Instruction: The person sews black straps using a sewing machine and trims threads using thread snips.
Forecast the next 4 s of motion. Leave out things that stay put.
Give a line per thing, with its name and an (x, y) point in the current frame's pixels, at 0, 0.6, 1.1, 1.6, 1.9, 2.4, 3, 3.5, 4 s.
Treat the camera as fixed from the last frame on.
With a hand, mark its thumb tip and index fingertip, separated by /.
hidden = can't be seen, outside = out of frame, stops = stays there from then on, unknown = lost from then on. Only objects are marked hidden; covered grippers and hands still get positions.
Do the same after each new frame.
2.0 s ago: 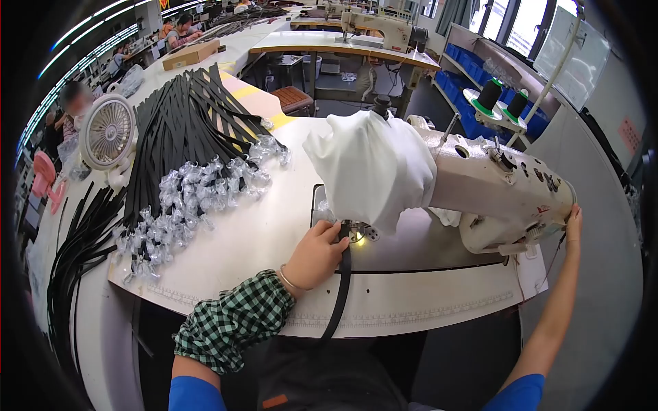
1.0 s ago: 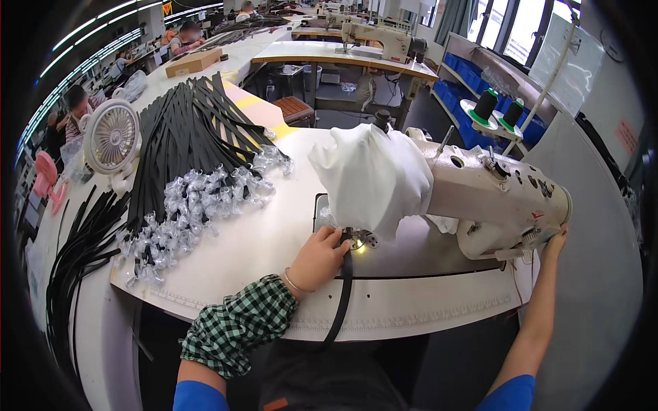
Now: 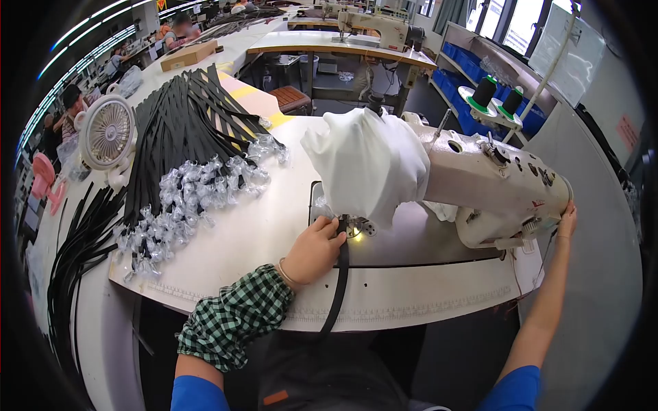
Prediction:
black strap with plastic-wrapped end: (342, 276) (340, 276) (341, 275) (342, 274) (342, 274) (341, 277) (344, 279) (346, 268) (345, 258)
left hand: (333, 249)/(345, 235) (334, 245)/(344, 232) (334, 244)/(344, 229) (333, 243)/(344, 229) (333, 244)/(344, 229) (334, 246)/(346, 231) (335, 249)/(345, 240) (332, 256)/(341, 249) (318, 222)/(327, 218)
right hand: (568, 200)/(563, 204) (568, 180)/(570, 182) (572, 186)/(572, 190) (571, 195)/(568, 199) (571, 187)/(567, 198) (575, 192)/(573, 191) (565, 219)/(560, 221) (351, 303)/(345, 288) (351, 299)/(344, 290)

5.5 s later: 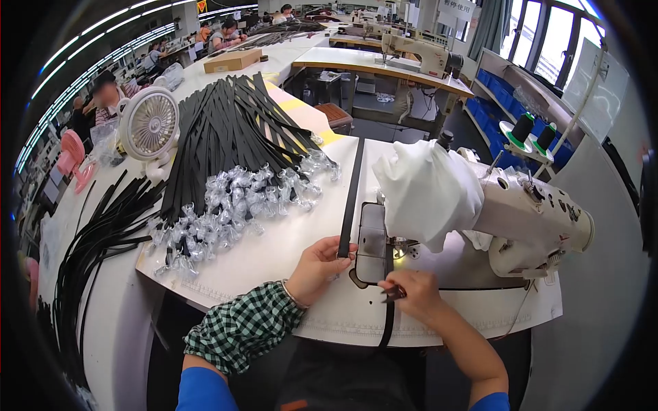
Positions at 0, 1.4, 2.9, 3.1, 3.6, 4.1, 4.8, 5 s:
black strap with plastic-wrapped end: (390, 303) (393, 311) (392, 285) (392, 281) (391, 279) stops
black strap with plastic-wrapped end: (351, 199) (76, 309) hidden hidden hidden hidden hidden hidden
thread snips: (393, 295) (400, 320) (395, 323) stops
left hand: (349, 263)/(349, 241) (57, 319)/(62, 314) (384, 277)/(391, 262) (384, 274)/(388, 262) (382, 274)/(387, 263) (382, 277)/(386, 260) (381, 287)/(389, 263) (382, 287)/(390, 263)
right hand: (384, 290)/(387, 279) (388, 309)/(387, 304) (388, 317)/(390, 310) (388, 318)/(388, 311) (393, 319)/(388, 312) (394, 318)/(382, 308) (389, 316)/(384, 307) (388, 318)/(388, 309)

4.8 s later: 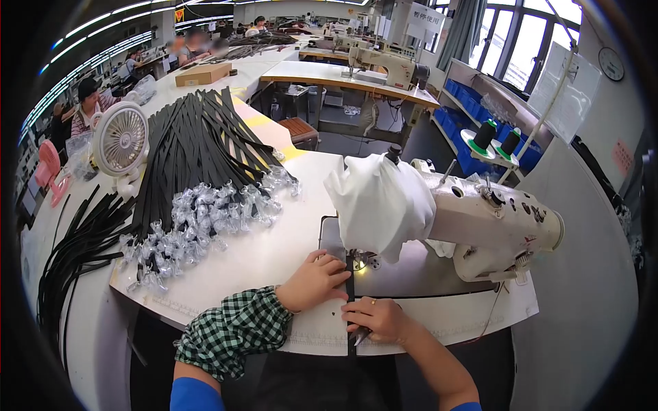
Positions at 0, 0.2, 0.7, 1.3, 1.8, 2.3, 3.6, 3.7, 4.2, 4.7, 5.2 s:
black strap with plastic-wrapped end: (351, 289) (351, 287) (351, 286) (351, 283) (351, 269) (345, 256) (311, 194) (297, 198) stops
thread snips: (361, 336) (360, 336) (360, 336) (360, 335) (360, 335) (387, 335) hidden hidden hidden hidden hidden
left hand: (343, 298)/(349, 275) (344, 298)/(350, 275) (344, 298)/(350, 274) (343, 298)/(349, 274) (343, 290)/(348, 276) (341, 272)/(344, 265) (339, 259)/(333, 253) (339, 263)/(334, 259) (341, 261)/(338, 255) stops
right hand: (353, 326)/(347, 317) (351, 328)/(350, 319) (351, 327)/(351, 320) (352, 327)/(352, 320) (354, 327)/(351, 319) (374, 329)/(373, 319) (561, 233)/(558, 240) (561, 233)/(555, 242) (562, 239)/(556, 240) (563, 237)/(557, 239) (565, 229)/(564, 233)

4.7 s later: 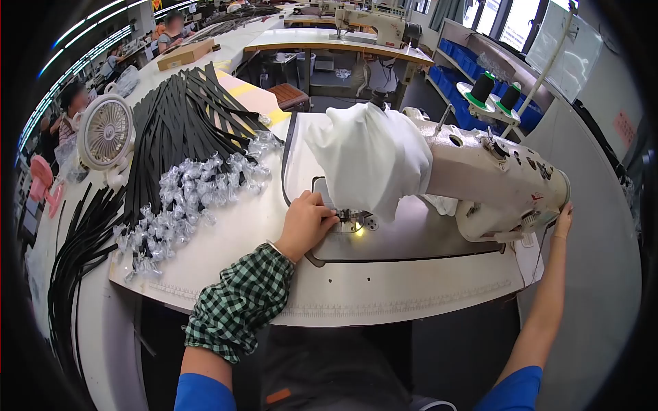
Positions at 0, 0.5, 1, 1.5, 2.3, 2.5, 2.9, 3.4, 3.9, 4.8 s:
black strap with plastic-wrapped end: (286, 159) (285, 157) (289, 159) (297, 194) (304, 254) (307, 311) (352, 308) (354, 302) (345, 264) (347, 260)
thread snips: hidden hidden hidden hidden (408, 284) (353, 287) (359, 289) (365, 300) stops
left hand: (335, 221)/(332, 218) (335, 220)/(332, 216) (332, 223)/(324, 216) (348, 254)/(348, 248) (344, 313)/(349, 300) (346, 346)/(354, 330) (346, 379)/(345, 361) (356, 375)/(355, 356) (201, 201)/(207, 191) (190, 276)/(175, 268)
right hand: (569, 200)/(562, 202) (571, 191)/(569, 195) (568, 193)/(562, 200) (560, 212)/(551, 209) (400, 275)/(399, 267) (353, 280)/(343, 269) (349, 286)/(345, 275) (354, 291)/(347, 287) (353, 292)/(347, 289) (359, 291)/(347, 285)

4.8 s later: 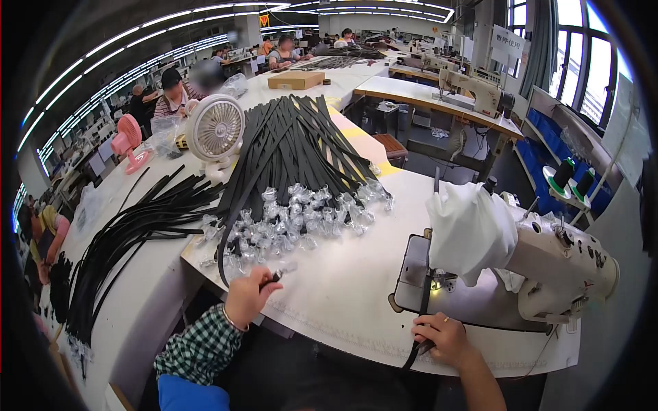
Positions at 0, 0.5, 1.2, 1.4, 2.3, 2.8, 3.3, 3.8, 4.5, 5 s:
black strap with plastic-wrapped end: (423, 311) (424, 309) (425, 305) (425, 303) (424, 307) (425, 306) (424, 308) (426, 298) (430, 281) (430, 278)
black strap with plastic-wrapped end: (224, 236) (217, 282) (338, 336) (372, 332) (391, 333) (391, 333) (391, 335) (391, 335) (407, 336) (410, 339)
thread snips: (424, 347) (422, 346) (422, 349) (421, 349) (422, 349) (423, 349) (423, 366) (433, 344) (441, 321) hidden
left hand: (280, 285)/(269, 274) (322, 391)/(335, 383) (357, 305)/(375, 298) (389, 303)/(404, 297) (415, 311)/(424, 288) (413, 310)/(425, 287) (415, 313)/(424, 287) (418, 304)/(424, 289) (423, 304)/(429, 286) (417, 296)/(429, 286)
right hand: (423, 340)/(417, 332) (419, 339)/(419, 332) (422, 340)/(418, 335) (421, 341)/(417, 333) (426, 346)/(416, 332) (424, 344)/(416, 332) (425, 360)/(416, 348) (437, 341)/(424, 323) (446, 320)/(438, 302) (542, 309)/(546, 299)

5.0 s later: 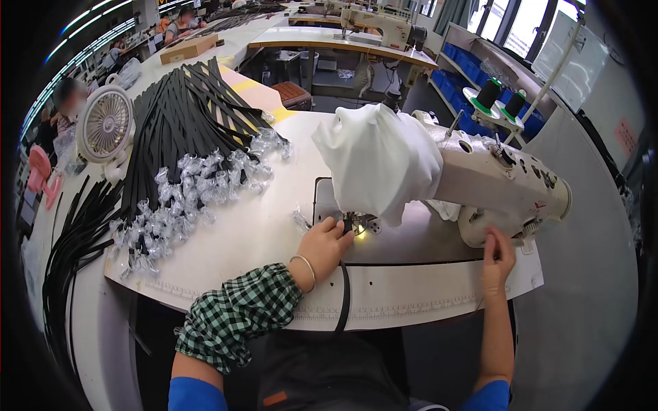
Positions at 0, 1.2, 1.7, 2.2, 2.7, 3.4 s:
right hand: (491, 238)/(494, 226) (569, 197)/(566, 203) (573, 195)/(571, 199) (570, 204)/(564, 208) (570, 194)/(567, 201) (572, 191)/(571, 195)

